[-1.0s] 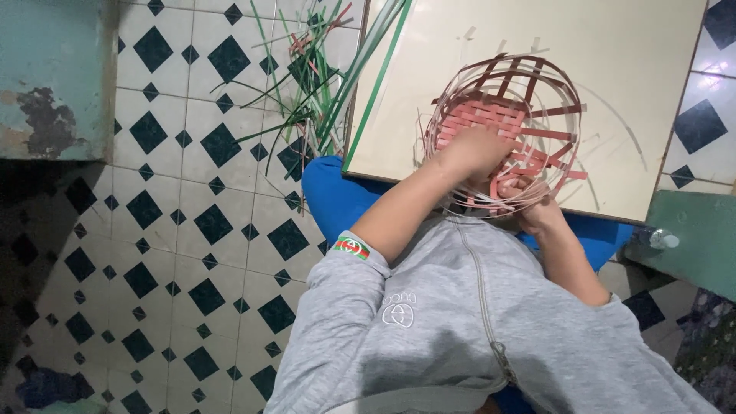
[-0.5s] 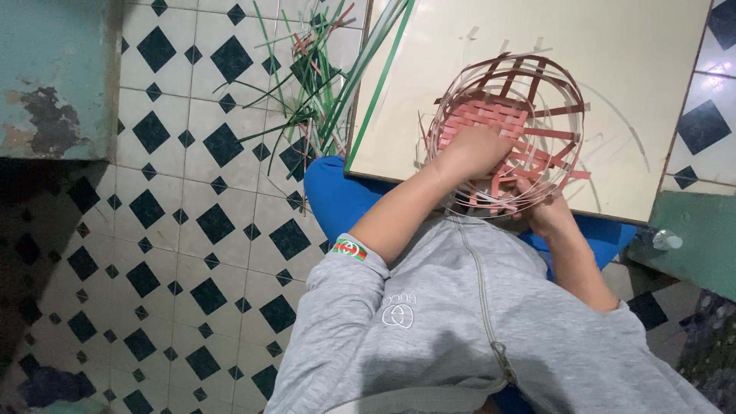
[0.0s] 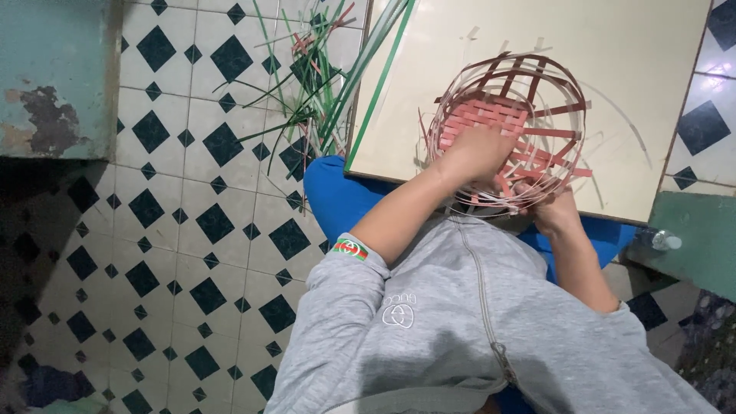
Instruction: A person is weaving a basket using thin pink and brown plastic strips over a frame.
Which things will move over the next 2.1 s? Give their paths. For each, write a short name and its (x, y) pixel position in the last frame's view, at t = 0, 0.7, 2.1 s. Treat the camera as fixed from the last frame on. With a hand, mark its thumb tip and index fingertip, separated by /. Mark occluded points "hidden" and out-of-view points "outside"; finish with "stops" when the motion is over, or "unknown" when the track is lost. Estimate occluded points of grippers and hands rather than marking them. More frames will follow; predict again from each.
right hand: (513, 181)/(524, 185) (510, 180)/(516, 176) (498, 180)/(512, 179)

